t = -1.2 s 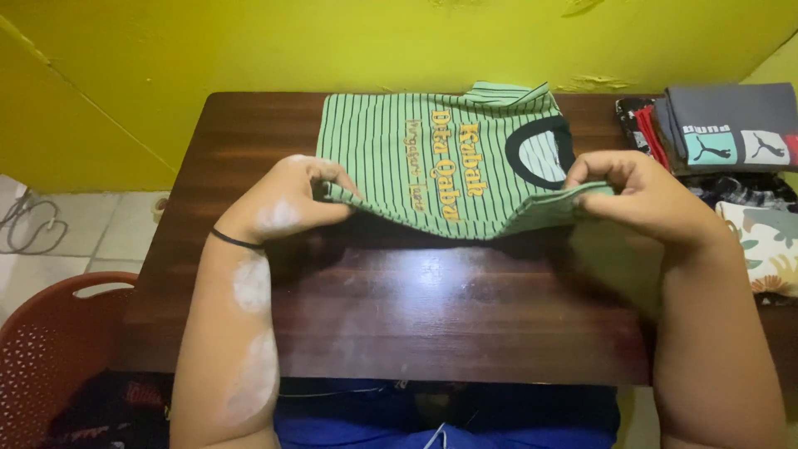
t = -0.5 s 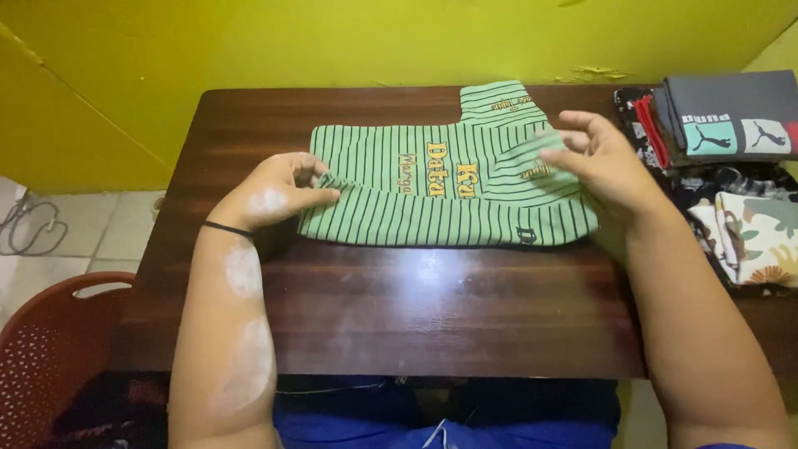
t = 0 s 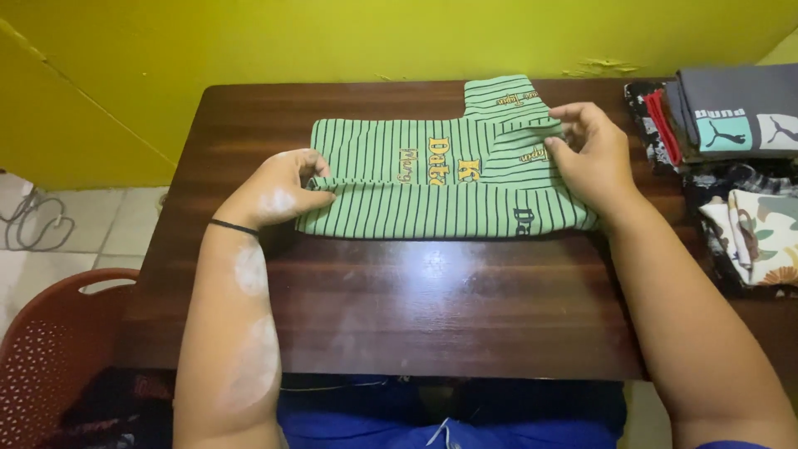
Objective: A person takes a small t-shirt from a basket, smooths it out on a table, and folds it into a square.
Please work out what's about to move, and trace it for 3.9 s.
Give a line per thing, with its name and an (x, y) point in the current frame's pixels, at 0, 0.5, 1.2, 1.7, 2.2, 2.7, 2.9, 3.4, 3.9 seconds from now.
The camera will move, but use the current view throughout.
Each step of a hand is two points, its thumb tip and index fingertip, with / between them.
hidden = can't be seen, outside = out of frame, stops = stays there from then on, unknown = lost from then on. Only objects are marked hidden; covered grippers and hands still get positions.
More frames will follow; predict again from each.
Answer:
left hand: (333, 198)/(327, 186) (334, 184)/(328, 187) (332, 194)/(326, 183) (335, 177)/(322, 184) (368, 186)/(360, 164) (437, 236)/(413, 170) (435, 233)/(409, 167) (450, 237)/(440, 178) (410, 222)/(378, 75)
right hand: (548, 146)/(550, 117) (545, 175)/(552, 133) (558, 159)/(538, 125) (549, 164)/(573, 145) (529, 169)/(535, 144) (467, 213)/(503, 151) (483, 202)/(519, 146) (464, 215)/(493, 152) (518, 201)/(537, 81)

